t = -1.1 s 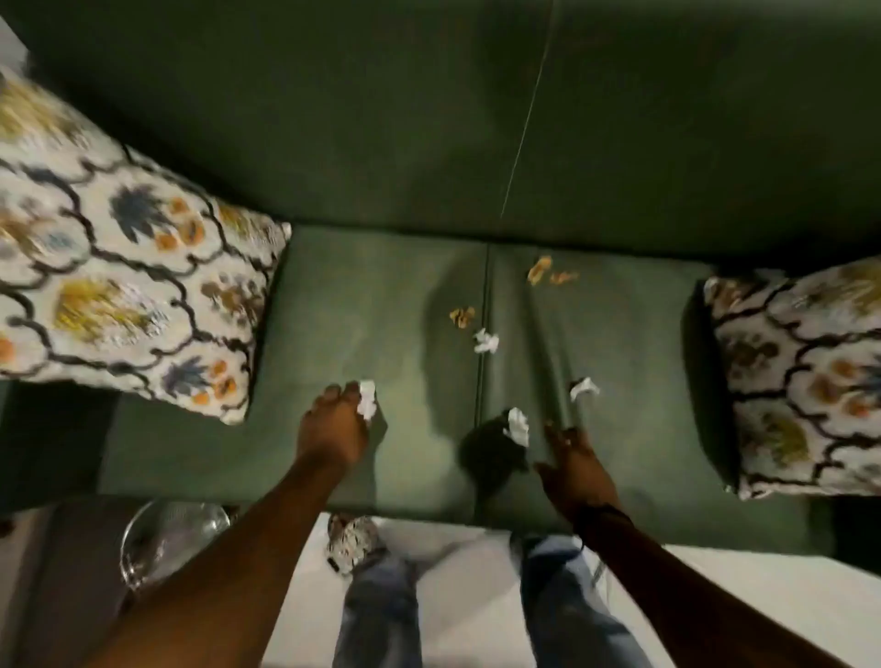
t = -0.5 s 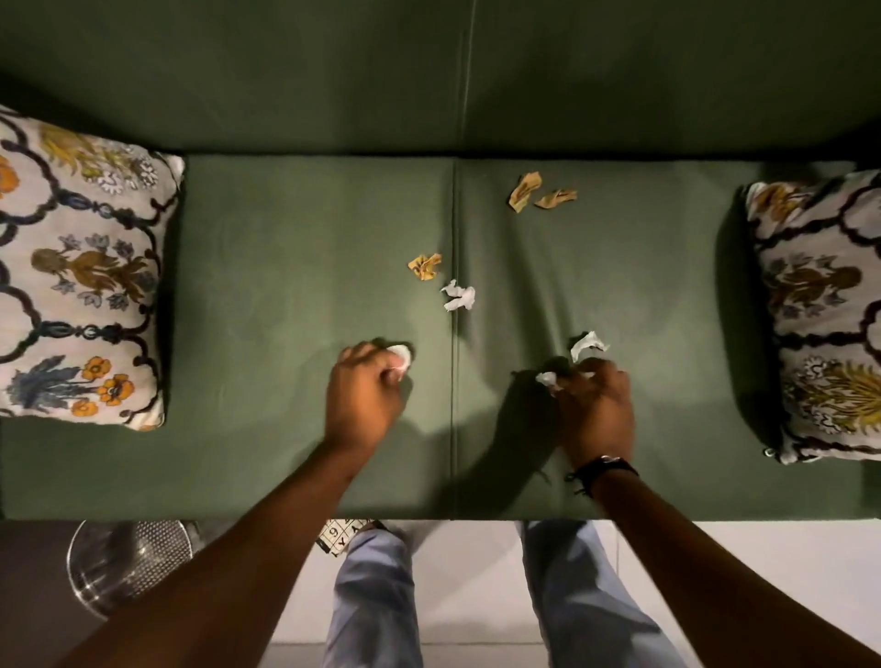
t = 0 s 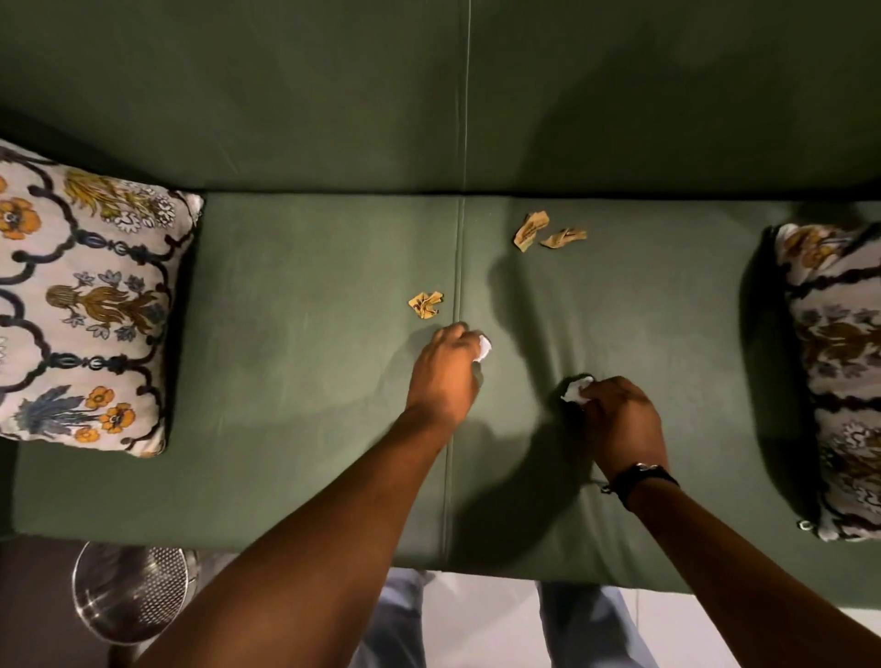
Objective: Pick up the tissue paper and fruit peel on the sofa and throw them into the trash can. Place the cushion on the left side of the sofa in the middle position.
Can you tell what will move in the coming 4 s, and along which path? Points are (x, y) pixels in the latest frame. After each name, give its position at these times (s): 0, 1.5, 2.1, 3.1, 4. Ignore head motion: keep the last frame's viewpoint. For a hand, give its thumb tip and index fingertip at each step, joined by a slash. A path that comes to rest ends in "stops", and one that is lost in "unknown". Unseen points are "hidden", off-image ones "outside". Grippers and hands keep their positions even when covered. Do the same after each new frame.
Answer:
curled orange fruit peel: (425, 304) hidden hidden (107, 576) hidden
wide orange fruit peel: (530, 230) (530, 230) (530, 230) (108, 597) hidden
floral patterned cushion: (85, 303) (85, 303) (85, 303) (85, 303) (3, 252)
left hand: (458, 363)/(478, 356) (84, 607)/(89, 600) (466, 304)/(455, 289) (103, 588)/(122, 593) outside
right hand: (592, 402)/(579, 401) (126, 585)/(126, 579) (552, 275)/(550, 238) (128, 597)/(133, 596) outside

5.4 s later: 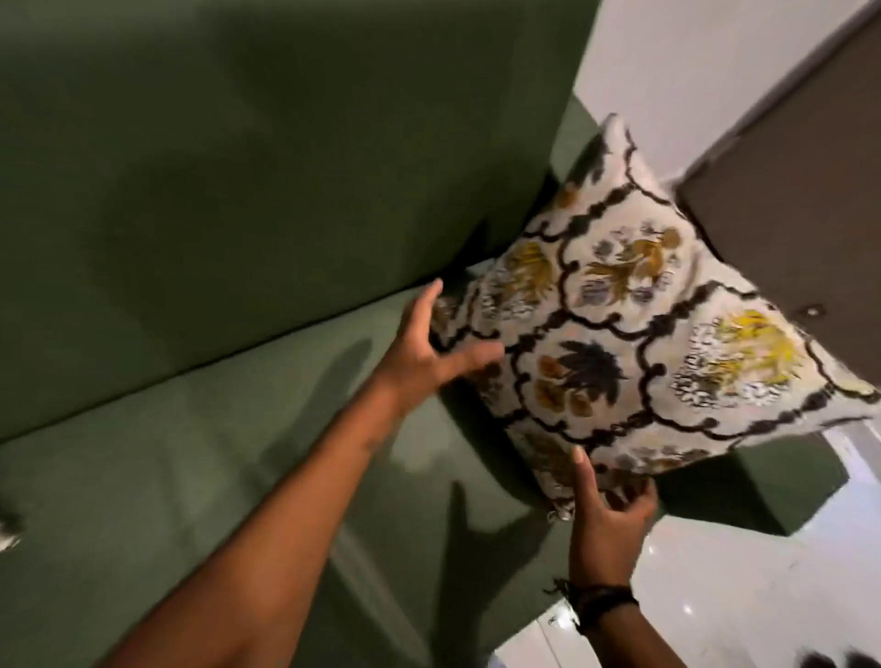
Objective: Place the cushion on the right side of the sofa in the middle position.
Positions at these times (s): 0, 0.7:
floral patterned cushion: (633, 331) (383, 249)
left hand: (498, 349)/(443, 283) (333, 346)/(240, 288)
right hand: (577, 449)/(635, 453) (459, 319)/(478, 277)

